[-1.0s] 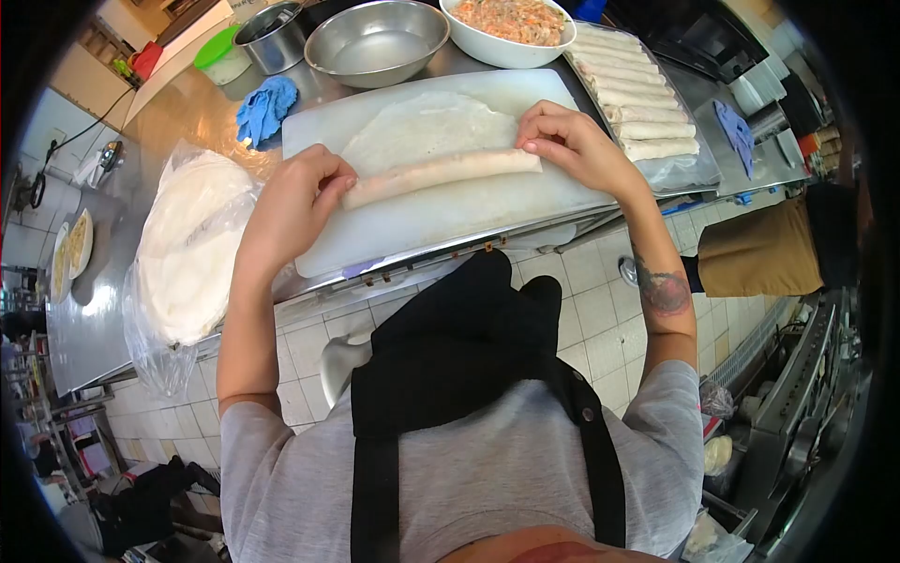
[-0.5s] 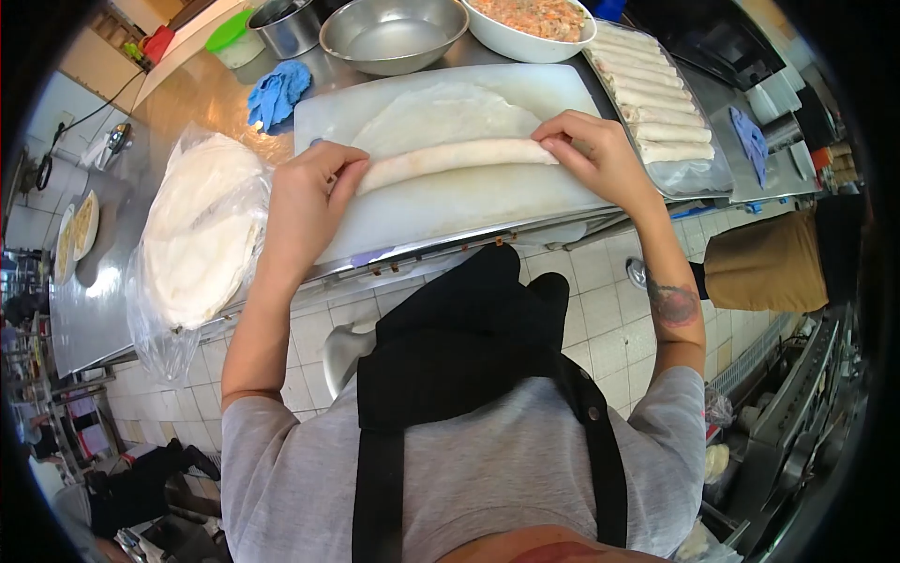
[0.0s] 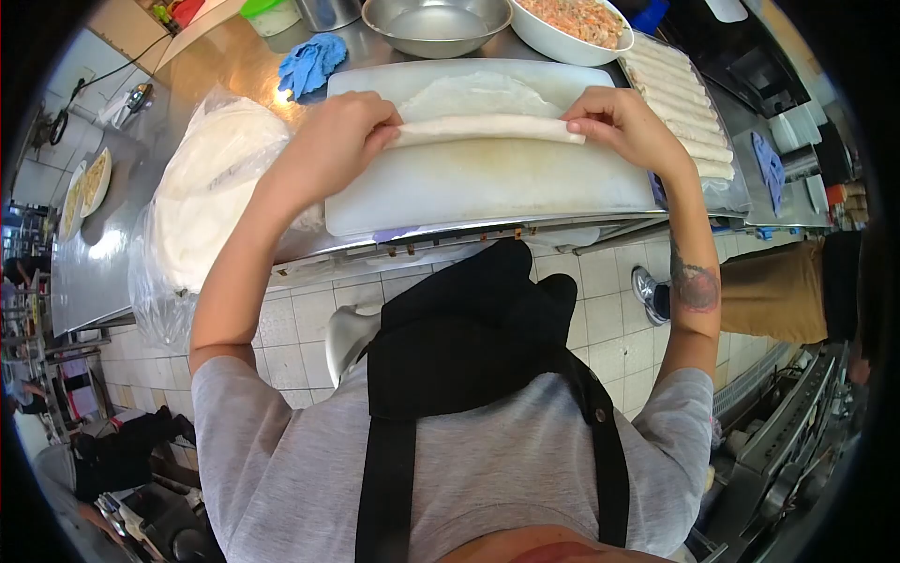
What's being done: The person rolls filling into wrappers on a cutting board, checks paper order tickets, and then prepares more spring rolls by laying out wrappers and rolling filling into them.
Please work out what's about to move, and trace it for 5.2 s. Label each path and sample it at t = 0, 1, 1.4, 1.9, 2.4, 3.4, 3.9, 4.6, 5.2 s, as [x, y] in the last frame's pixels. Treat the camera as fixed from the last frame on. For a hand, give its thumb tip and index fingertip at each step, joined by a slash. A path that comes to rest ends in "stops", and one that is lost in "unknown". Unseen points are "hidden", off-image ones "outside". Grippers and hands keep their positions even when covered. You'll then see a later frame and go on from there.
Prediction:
spring roll in a white wrapper: [484, 127] [475, 117] [475, 103] [470, 91] [482, 120] [652, 156] [699, 184] [710, 194] [710, 194]
left hand: [391, 132]/[391, 124] [412, 134]/[429, 101] [399, 103]/[410, 94] [420, 108]/[425, 85] [420, 141]/[432, 115] [415, 175]/[424, 126] [424, 186]/[430, 140] [239, 226]/[204, 196] [218, 242]/[217, 222]
right hand: [573, 130]/[571, 123] [539, 129]/[517, 99] [547, 98]/[536, 89] [518, 105]/[497, 78] [525, 129]/[507, 108] [676, 168]/[672, 143] [717, 198]/[716, 175] [598, 205]/[589, 163] unknown

